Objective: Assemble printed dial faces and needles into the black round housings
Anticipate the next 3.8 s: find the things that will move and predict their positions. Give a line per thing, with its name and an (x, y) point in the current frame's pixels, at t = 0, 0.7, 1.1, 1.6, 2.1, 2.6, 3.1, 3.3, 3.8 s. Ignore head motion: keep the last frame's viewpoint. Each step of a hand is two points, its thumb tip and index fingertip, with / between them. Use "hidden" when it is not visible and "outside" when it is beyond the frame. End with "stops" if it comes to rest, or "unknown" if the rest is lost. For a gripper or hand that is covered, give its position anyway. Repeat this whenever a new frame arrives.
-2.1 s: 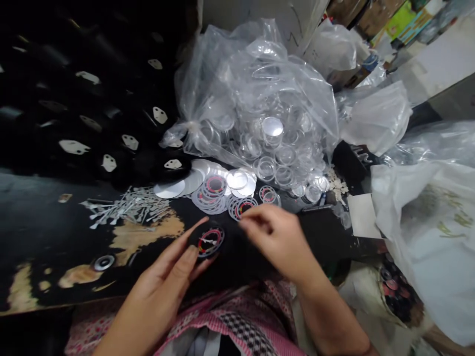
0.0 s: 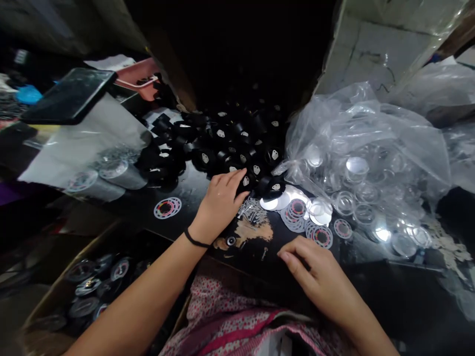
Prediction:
black round housing: (244, 181) (268, 260) (277, 255) (292, 244) (283, 253) (223, 243) (248, 230) (271, 231) (275, 242)
printed dial face: (322, 237) (325, 234) (328, 230) (298, 244) (284, 252) (224, 242) (249, 230) (273, 232) (280, 243)
small white gauge needle: hidden hidden hidden hidden hidden hidden (275, 238) (276, 240) (283, 246)
left hand: (249, 189)/(246, 168) (277, 254)/(275, 241) (275, 238)/(284, 235) (291, 240)/(289, 227) (290, 257)/(289, 242) (227, 238)/(226, 226) (252, 229)/(256, 219) (276, 235)/(272, 223) (283, 244)/(277, 235)
right hand: (284, 253)/(282, 265) (321, 242)/(326, 226) (334, 230)/(328, 228) (303, 237)/(304, 237) (293, 247)/(297, 241) (254, 226)/(256, 225) (277, 239)/(280, 245) (281, 241)/(280, 248) (287, 245)/(289, 259)

